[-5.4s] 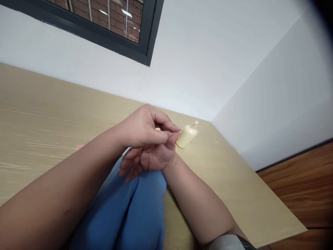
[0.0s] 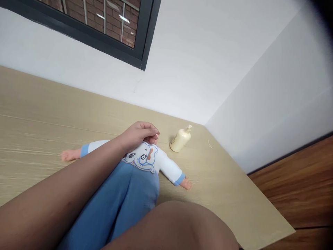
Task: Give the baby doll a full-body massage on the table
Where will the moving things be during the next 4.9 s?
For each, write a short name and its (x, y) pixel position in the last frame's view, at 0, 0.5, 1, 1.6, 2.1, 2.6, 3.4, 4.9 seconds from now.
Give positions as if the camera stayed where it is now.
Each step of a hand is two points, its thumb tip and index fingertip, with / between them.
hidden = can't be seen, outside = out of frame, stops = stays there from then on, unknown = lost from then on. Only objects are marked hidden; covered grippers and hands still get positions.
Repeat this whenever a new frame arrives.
left hand: (161, 132)/(158, 135) (162, 129)/(159, 133) (171, 156)/(182, 143) (173, 156)/(172, 150) (174, 152)/(173, 148) (175, 153)/(172, 147) (173, 153)/(172, 149) (169, 152)/(169, 147)

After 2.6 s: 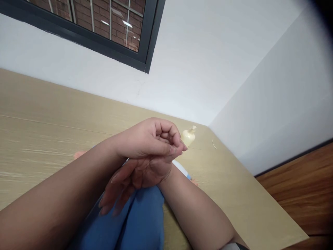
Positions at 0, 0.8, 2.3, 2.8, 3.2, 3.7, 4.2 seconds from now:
right hand: (129, 135)/(111, 182) (116, 137)/(108, 182) (142, 131)/(110, 180) (155, 138)/(108, 177) (141, 130)/(111, 176) (161, 135)/(112, 176) (143, 132)/(112, 176)

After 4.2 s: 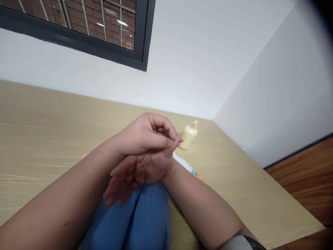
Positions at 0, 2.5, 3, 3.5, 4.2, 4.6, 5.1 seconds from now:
left hand: (175, 146)/(175, 140) (155, 126)/(152, 127) (150, 125)/(149, 125) (152, 125)/(153, 128) (154, 128)/(151, 131) (153, 128)/(151, 130) (153, 129)/(150, 128)

